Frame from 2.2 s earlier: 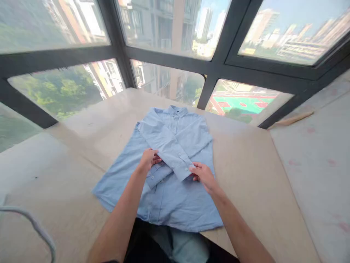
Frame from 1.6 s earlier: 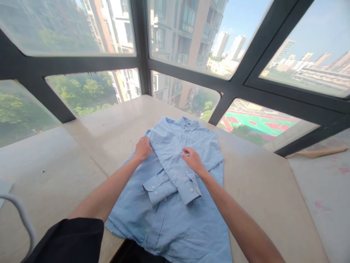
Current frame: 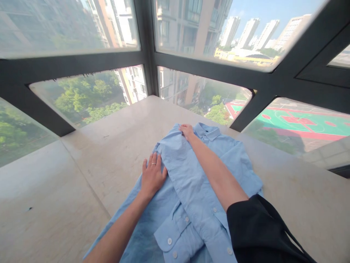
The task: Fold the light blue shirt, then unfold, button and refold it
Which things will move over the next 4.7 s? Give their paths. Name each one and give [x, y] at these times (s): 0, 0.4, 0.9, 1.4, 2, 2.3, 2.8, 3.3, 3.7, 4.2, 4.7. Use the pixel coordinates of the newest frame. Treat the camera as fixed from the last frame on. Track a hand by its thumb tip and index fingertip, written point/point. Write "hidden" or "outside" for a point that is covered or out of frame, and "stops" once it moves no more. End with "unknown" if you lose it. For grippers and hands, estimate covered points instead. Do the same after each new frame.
light blue button-up shirt: [191, 201] [193, 196] [192, 193] [195, 211] [202, 231] [202, 231] [202, 231] [210, 238] [215, 254] outside outside
left hand: [165, 167]/[161, 156] [165, 167]/[161, 155] [165, 167]/[161, 155] [166, 166]/[161, 155] [162, 172]/[160, 162] [168, 195]/[161, 183] outside outside outside outside outside
right hand: [178, 129]/[179, 127] [175, 128]/[178, 130] [180, 125]/[178, 122] [179, 165]/[178, 153] [212, 230]/[206, 209] [231, 256]/[228, 227] outside outside outside outside outside

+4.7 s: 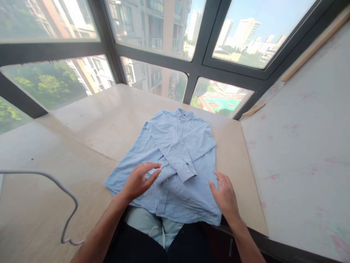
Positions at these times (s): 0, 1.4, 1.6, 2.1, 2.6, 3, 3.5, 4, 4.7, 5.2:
light blue button-up shirt: [172, 162] hidden [178, 153] [180, 153] [179, 150] [180, 151] [181, 152] [180, 152] [181, 159] [181, 158]
right hand: [210, 180]/[212, 171] [192, 122]/[192, 119] [180, 113]/[178, 110] [178, 115]/[178, 113] [197, 112]/[198, 108] [209, 127]/[210, 124] [210, 128]/[211, 125] [211, 126]/[212, 125] [217, 143]/[216, 145] [218, 146]/[217, 146]

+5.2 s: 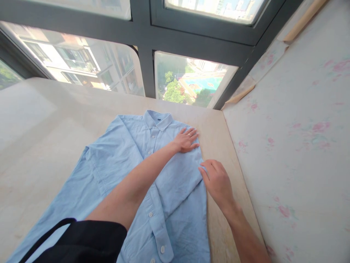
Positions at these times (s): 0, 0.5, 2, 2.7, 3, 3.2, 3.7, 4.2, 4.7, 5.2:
light blue button-up shirt: [148, 197] [143, 198] [143, 198] [143, 198] [143, 198] [143, 198] [143, 198] [142, 197] [146, 195] [149, 187]
right hand: [198, 169]/[198, 166] [188, 190]/[195, 171] [192, 183]/[194, 166] [190, 162]/[193, 149] [190, 161]/[193, 149] [189, 164]/[193, 152] [171, 221]/[155, 203] [162, 233]/[148, 230] [172, 225]/[162, 223] [173, 223]/[164, 222]

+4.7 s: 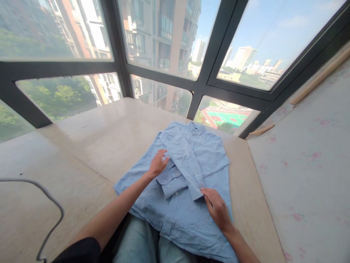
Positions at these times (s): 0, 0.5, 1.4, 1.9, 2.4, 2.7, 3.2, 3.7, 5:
left hand: [167, 157]/[168, 151] [159, 136]/[162, 133] [169, 138]/[163, 140] [167, 136]/[165, 136] [170, 141]/[167, 140] [171, 147]/[167, 146] [172, 148]/[170, 146] [172, 149]/[170, 149] [166, 134]/[162, 135]
right hand: [206, 196]/[200, 191] [205, 196]/[200, 193] [211, 190]/[207, 188] [212, 185]/[207, 183] [208, 191]/[203, 188] [205, 193]/[202, 183] [206, 188]/[204, 185] [206, 185]/[207, 183] [209, 190]/[210, 186]

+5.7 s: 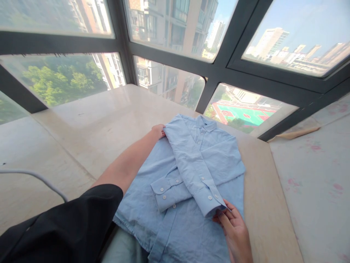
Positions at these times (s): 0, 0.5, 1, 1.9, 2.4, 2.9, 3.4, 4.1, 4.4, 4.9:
right hand: [219, 207]/[219, 199] [225, 209]/[227, 203] [218, 211]/[220, 203] [215, 208]/[211, 213] unknown

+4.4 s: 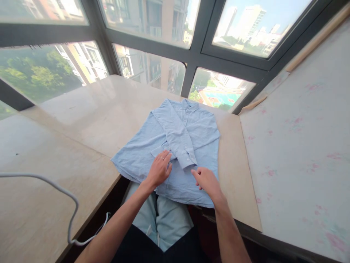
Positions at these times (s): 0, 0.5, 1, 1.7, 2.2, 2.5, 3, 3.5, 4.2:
light blue button-up shirt: [177, 149] [177, 149] [177, 149] [177, 149] [177, 144] stops
left hand: [171, 164]/[174, 155] [173, 168]/[175, 157] [169, 179]/[170, 165] [147, 180]/[161, 173] [157, 169]/[164, 166] [161, 170]/[164, 165] [153, 165]/[164, 161] [150, 165]/[162, 161] [154, 163]/[162, 162]
right hand: [192, 169]/[195, 178] [179, 164]/[181, 154] [178, 175]/[183, 161] [181, 197]/[176, 172] [181, 187]/[177, 173] [188, 168]/[183, 169] [192, 178]/[183, 165] [199, 172]/[191, 171] [193, 167]/[186, 159]

